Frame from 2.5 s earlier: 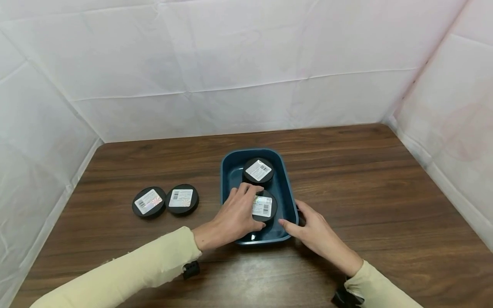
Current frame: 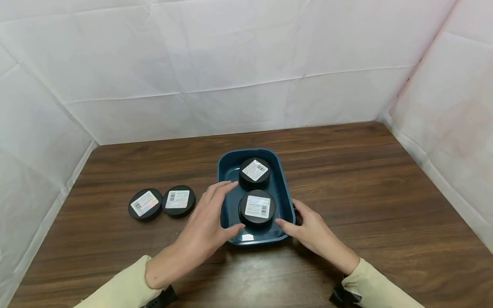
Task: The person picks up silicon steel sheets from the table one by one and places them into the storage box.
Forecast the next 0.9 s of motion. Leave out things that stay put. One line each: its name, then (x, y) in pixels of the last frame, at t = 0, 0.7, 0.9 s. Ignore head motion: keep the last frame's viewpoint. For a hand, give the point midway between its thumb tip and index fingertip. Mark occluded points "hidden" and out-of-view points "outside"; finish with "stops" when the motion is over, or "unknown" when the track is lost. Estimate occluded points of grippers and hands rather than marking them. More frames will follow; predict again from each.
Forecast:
left hand: (242, 202) (215, 194) (209, 194)

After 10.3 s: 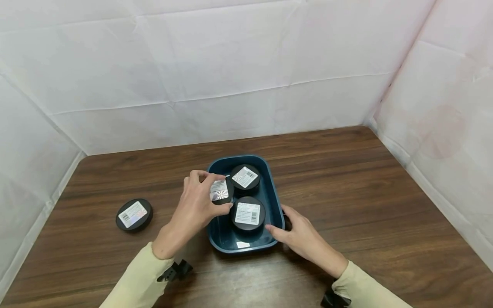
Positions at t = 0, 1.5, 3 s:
black round steel disc with white label: hidden (234, 185) (245, 176)

